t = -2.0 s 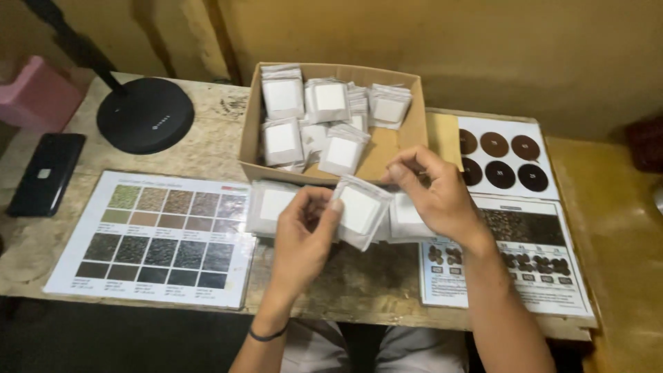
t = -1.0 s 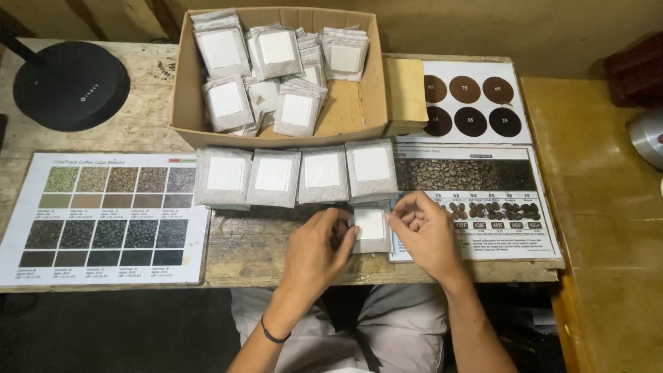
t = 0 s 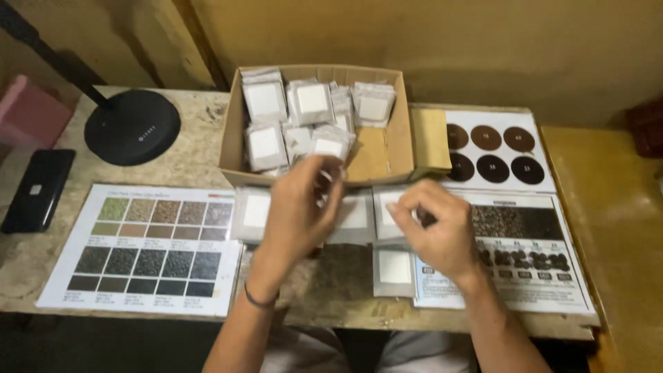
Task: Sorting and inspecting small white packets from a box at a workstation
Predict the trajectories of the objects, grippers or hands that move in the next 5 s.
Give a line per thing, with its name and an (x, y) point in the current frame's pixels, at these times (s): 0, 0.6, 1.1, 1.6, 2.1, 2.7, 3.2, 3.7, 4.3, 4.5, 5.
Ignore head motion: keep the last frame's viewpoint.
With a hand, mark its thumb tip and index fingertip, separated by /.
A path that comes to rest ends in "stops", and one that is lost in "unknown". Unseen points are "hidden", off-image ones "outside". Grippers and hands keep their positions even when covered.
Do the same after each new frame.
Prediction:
small white packet: (329, 147) (328, 148) (332, 149) (359, 144) (349, 148) (344, 141) (344, 138) (348, 142) (353, 146) (360, 148) (402, 254)
left hand: (338, 181)/(339, 165) (311, 154)/(310, 153) (311, 144)/(301, 128) (343, 142)/(341, 142) (337, 137)/(340, 141) (341, 146)/(333, 136) (342, 147)/(330, 102) (338, 150)/(340, 139) (342, 141)/(335, 148) (342, 137)/(337, 127) (392, 254)/(368, 222)
right hand: (386, 202)/(397, 220) (333, 161)/(338, 134) (337, 149)/(342, 135) (358, 142)/(360, 127) (353, 147)/(358, 141) (350, 153)/(358, 109) (354, 142)/(348, 135) (354, 146)/(352, 137) (358, 139)/(358, 128) (369, 145)/(370, 139) (418, 256)/(422, 259)

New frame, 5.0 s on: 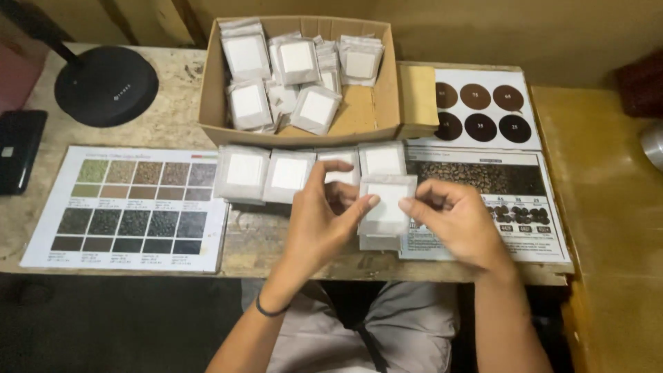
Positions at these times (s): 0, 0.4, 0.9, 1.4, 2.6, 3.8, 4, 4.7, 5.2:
small white packet: (386, 204) (383, 227) stops
small white packet: (296, 60) (296, 60) (296, 60) (296, 60) (303, 67) (346, 99) (343, 96) (338, 89) (330, 97)
left hand: (375, 200)/(351, 170) (368, 233)/(356, 222) (365, 228)/(355, 219) (377, 228)/(377, 214) (304, 103)/(293, 92) (335, 104)/(332, 97) (331, 106)/(326, 97) (333, 105)/(326, 102) (330, 97)/(333, 89)
right hand: (401, 203)/(406, 207) (397, 229)/(405, 217) (395, 223)/(404, 215) (393, 222)/(401, 227) (302, 81)/(318, 71) (350, 81)/(356, 70) (353, 87)/(356, 82) (333, 98)/(341, 90) (344, 105)/(347, 95)

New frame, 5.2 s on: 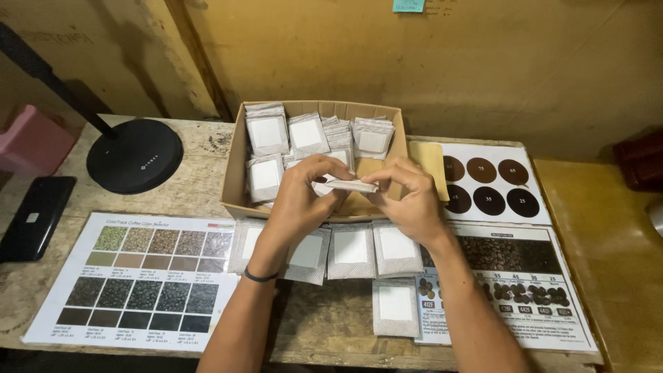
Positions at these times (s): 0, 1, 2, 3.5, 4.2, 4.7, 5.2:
small white packet: (349, 185) (399, 253) (399, 309) stops
left hand: (351, 187)/(353, 181) (394, 270)/(374, 242) (381, 305)/(375, 303) (384, 270)/(366, 276) (321, 201)/(314, 188) (333, 186)/(313, 153) (340, 185)/(347, 173)
right hand: (362, 192)/(366, 184) (418, 258)/(433, 241) (411, 314)/(416, 305) (403, 257)/(412, 269) (338, 186)/(344, 168) (346, 173)/(349, 163) (365, 165)/(360, 164)

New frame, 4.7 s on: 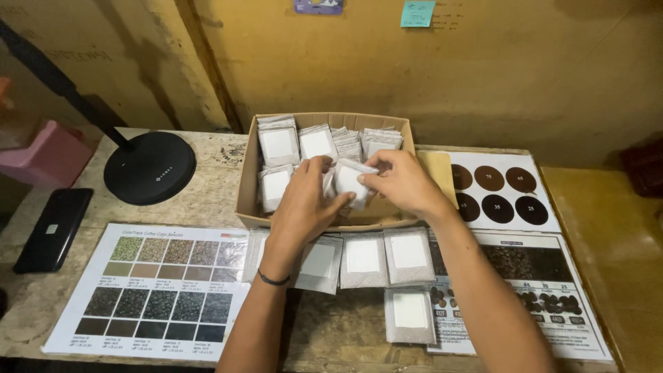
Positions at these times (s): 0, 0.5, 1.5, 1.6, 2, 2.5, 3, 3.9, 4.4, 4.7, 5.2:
small white packet: (353, 182) (359, 184) (367, 188) (367, 188) (364, 188) (401, 203) (421, 303) (415, 319) (411, 315) stops
left hand: (348, 196)/(327, 163) (355, 195)/(361, 183) (358, 191)/(349, 193) (360, 190)/(350, 193) (359, 199)/(353, 193) (387, 206)/(381, 202) (414, 310)/(400, 294) (402, 320)/(399, 309) (391, 276)/(396, 258) (349, 194)/(348, 181) (337, 208)/(329, 197)
right hand: (359, 182)/(361, 173) (378, 175)/(373, 174) (377, 183)/(383, 194) (377, 183)/(383, 194) (374, 191)/(380, 193) (407, 212)/(409, 201) (433, 306)/(447, 287) (427, 313)/(430, 305) (433, 265)/(436, 283) (391, 192)/(406, 215) (355, 192)/(357, 176)

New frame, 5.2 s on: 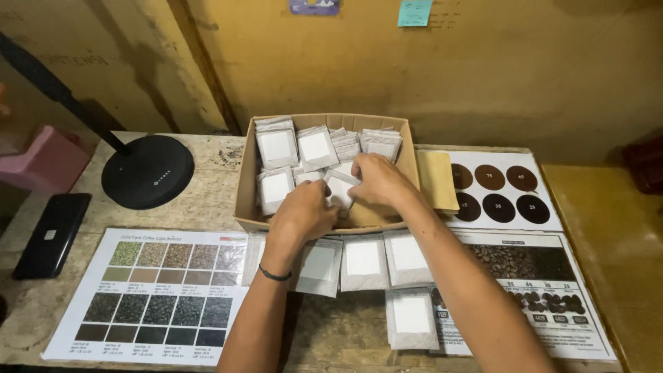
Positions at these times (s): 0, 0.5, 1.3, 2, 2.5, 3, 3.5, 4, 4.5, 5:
small white packet: (341, 190) (348, 184) (372, 205) (360, 191) (369, 194) (368, 187) (379, 190) (390, 203) (425, 307) (417, 324)
left hand: (337, 211)/(328, 200) (326, 175)/(319, 186) (366, 205)/(360, 180) (360, 181)/(360, 175) (359, 177)/(360, 174) (361, 188)/(359, 182) (362, 204)/(379, 189) (382, 201)/(378, 192) (412, 318)/(407, 308) (401, 327)/(391, 321)
right hand: (355, 195)/(357, 178) (353, 187)/(354, 183) (404, 213)/(388, 195) (366, 189)/(363, 175) (375, 192)/(377, 183) (381, 189)/(382, 181) (396, 185)/(391, 179) (402, 204)/(417, 191) (441, 305)/(448, 292) (432, 318)/(435, 308)

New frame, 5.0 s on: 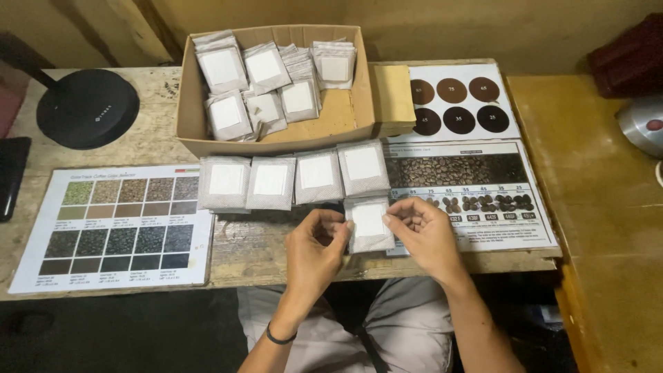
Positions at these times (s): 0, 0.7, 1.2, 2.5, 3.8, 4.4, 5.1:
small white packet: (334, 68) (334, 68) (334, 68) (327, 65) (316, 100) (316, 98) (328, 94)
left hand: (351, 225)/(342, 222) (351, 232)/(351, 224) (350, 231)/(351, 224) (302, 94)/(300, 86) (302, 75)/(309, 78) (313, 86)/(312, 88) (303, 66)/(311, 78)
right hand: (384, 218)/(387, 210) (391, 224)/(391, 215) (391, 224)/(390, 215) (335, 70)/(333, 47) (321, 105)/(319, 85) (316, 98)/(325, 70) (323, 98)/(322, 91)

